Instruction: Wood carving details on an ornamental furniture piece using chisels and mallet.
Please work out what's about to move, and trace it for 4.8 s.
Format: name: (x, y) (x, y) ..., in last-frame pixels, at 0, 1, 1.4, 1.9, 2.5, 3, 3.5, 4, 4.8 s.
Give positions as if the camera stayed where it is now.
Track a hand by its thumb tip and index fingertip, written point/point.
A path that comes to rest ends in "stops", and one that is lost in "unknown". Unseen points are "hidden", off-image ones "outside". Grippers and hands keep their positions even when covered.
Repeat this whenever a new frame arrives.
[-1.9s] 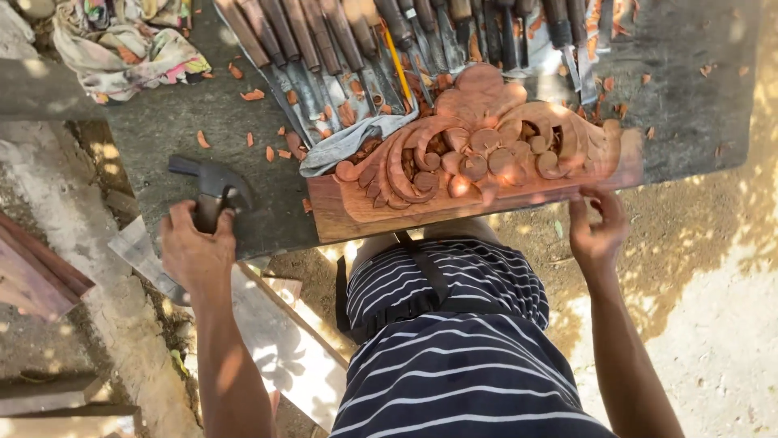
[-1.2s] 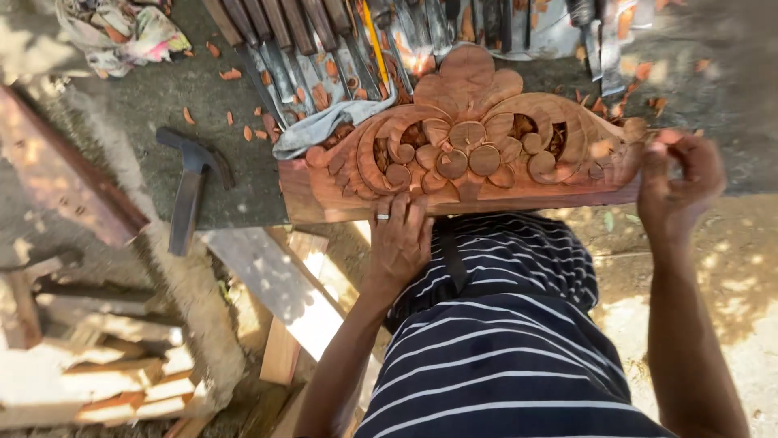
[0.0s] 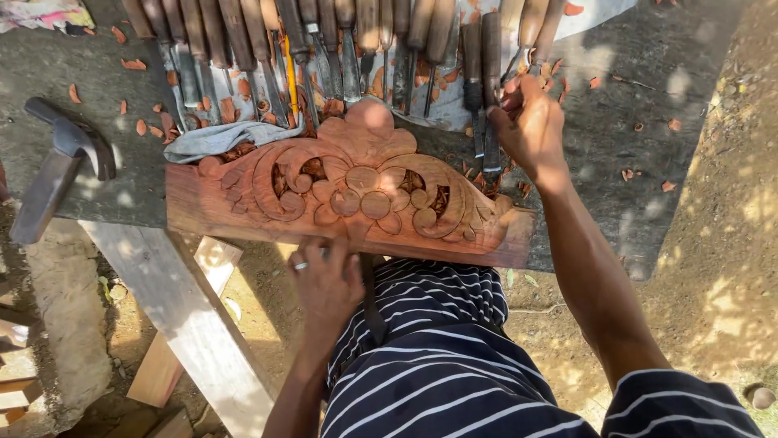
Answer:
wide flat chisel with dark wooden handle: (512, 58) (298, 307) (313, 310) (314, 289) stops
left hand: (353, 255)/(340, 235) (243, 368)/(299, 303) (298, 356)/(326, 323) (311, 293)/(330, 289) (312, 291)/(330, 288) (311, 293)/(332, 291) (314, 300)/(332, 288) (318, 317)/(329, 287) (313, 315)/(326, 291)
right hand: (500, 108)/(513, 92) (318, 323)/(315, 292) (329, 340)/(316, 304) (336, 328)/(327, 282) stops

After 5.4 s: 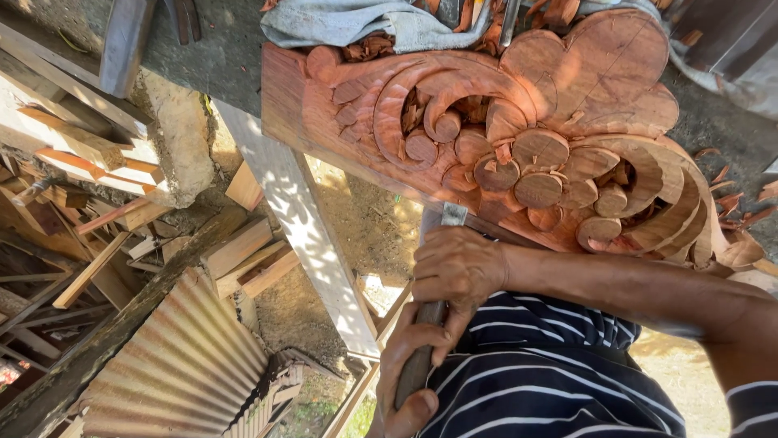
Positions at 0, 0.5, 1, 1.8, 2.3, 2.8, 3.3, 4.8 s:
wide flat chisel with dark wooden handle: (430, 309) (432, 310) (432, 310) (440, 301) (458, 292) (586, 303) (556, 327) (405, 268)
left hand: (431, 394)/(448, 336) (433, 388)/(449, 332) (431, 384)/(446, 336) (437, 378)/(451, 331) (470, 366)/(470, 322) (486, 252)/(471, 208) (497, 248)/(478, 201) (382, 316)/(386, 303)
right hand: (444, 366)/(443, 297) (446, 363)/(442, 294) (442, 355)/(438, 297) (446, 348)/(440, 293) (465, 348)/(449, 292) (537, 345)/(570, 298) (516, 364)/(550, 318) (378, 289)/(411, 271)

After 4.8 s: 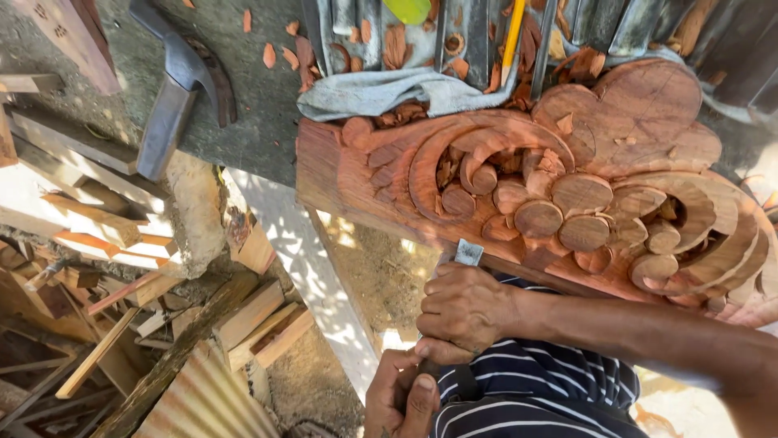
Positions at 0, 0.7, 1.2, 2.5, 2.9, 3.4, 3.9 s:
wide flat chisel with dark wooden handle: (442, 322) (440, 311) (442, 339) (448, 333) (429, 304) (448, 328) (490, 338)
left hand: (424, 374)/(425, 359) (427, 358)/(428, 348) (424, 383)/(425, 355) (428, 380)/(430, 360) (405, 350)/(409, 336) (429, 375)/(432, 358) (458, 390)/(462, 367)
right hand: (421, 347)/(450, 326) (421, 331)/(450, 317) (426, 340)/(450, 334) (433, 338)/(454, 330) (416, 318)/(440, 310) (433, 332)/(455, 326) (472, 367)/(486, 344)

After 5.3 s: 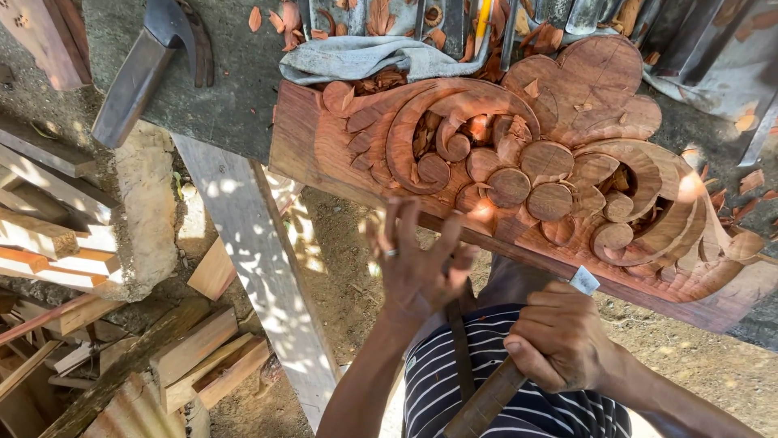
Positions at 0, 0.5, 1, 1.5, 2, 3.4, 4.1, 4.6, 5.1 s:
wide flat chisel with dark wooden handle: (517, 361) (435, 335) (433, 327) (444, 323) (489, 352) (509, 361) (572, 358) (460, 341) (456, 343)
left hand: (471, 252)/(459, 224) (434, 394)/(454, 357) (417, 407)/(449, 360) (442, 409)/(458, 352) (506, 412)/(520, 391) (459, 393)/(476, 377) (504, 282)/(486, 240) (473, 416)/(485, 375) (465, 409)/(474, 375)
right hand: (511, 333)/(523, 347) (420, 311)/(436, 315) (421, 309)/(434, 309) (425, 313)/(453, 307) (475, 350)/(493, 341) (495, 366)/(503, 350) (577, 325)/(577, 337) (446, 335)/(467, 330) (442, 332)/(466, 325)

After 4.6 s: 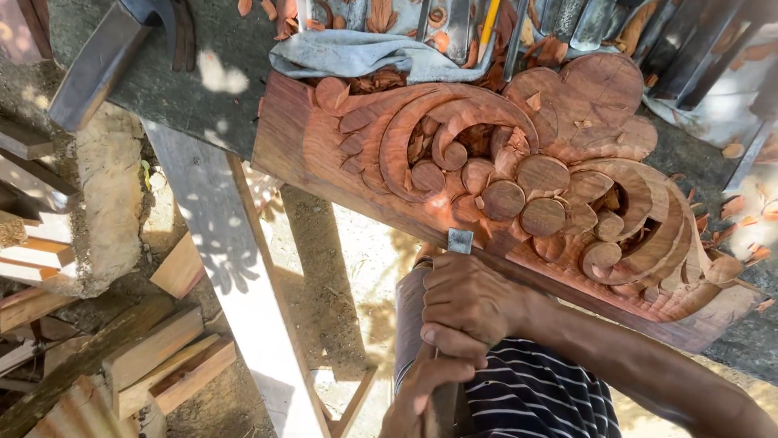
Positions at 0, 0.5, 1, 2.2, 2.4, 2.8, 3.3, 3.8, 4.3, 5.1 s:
wide flat chisel with dark wooden handle: (447, 338) (443, 340) (463, 327) (610, 319) (618, 318) (487, 372) (408, 324) (411, 312) (406, 299) (408, 314)
left hand: (460, 413)/(473, 372) (453, 406)/(461, 373) (493, 433)/(484, 365) (439, 236)/(447, 220) (457, 232)/(457, 222) (427, 418)/(438, 378) (393, 362)/(393, 334) (393, 356)/(396, 339) (391, 345)/(393, 327) (393, 360)/(397, 341)
right hand: (432, 332)/(453, 328) (429, 329)/(452, 323) (451, 341)/(474, 328) (634, 290)/(621, 312) (635, 293)/(625, 315) (486, 345)/(493, 348) (391, 312)/(411, 314) (390, 307)/(414, 308) (385, 306)/(412, 298) (389, 314)/(411, 311)

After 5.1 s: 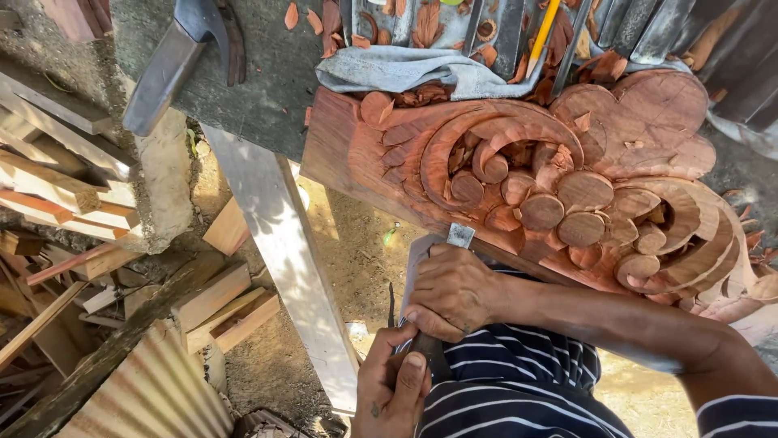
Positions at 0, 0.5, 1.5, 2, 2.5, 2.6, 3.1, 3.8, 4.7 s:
wide flat chisel with dark wooden handle: (432, 310) (432, 298) (443, 319) (449, 311) (453, 297) (448, 304) (456, 311) (469, 300) (630, 331)
left hand: (416, 354)/(420, 333) (419, 337)/(422, 320) (421, 360)/(425, 340) (435, 353)/(438, 334) (438, 347)/(440, 327) (433, 350)/(436, 330) (444, 354)/(448, 337) (464, 344)/(466, 319) (580, 390)/(585, 372)
right hand: (413, 312)/(435, 309) (409, 305)/(433, 298) (416, 320)/(440, 320) (423, 319)/(456, 312) (425, 312)/(457, 307) (423, 310)/(459, 308) (432, 321)/(461, 313) (438, 311)/(470, 300) (533, 335)/(561, 324)

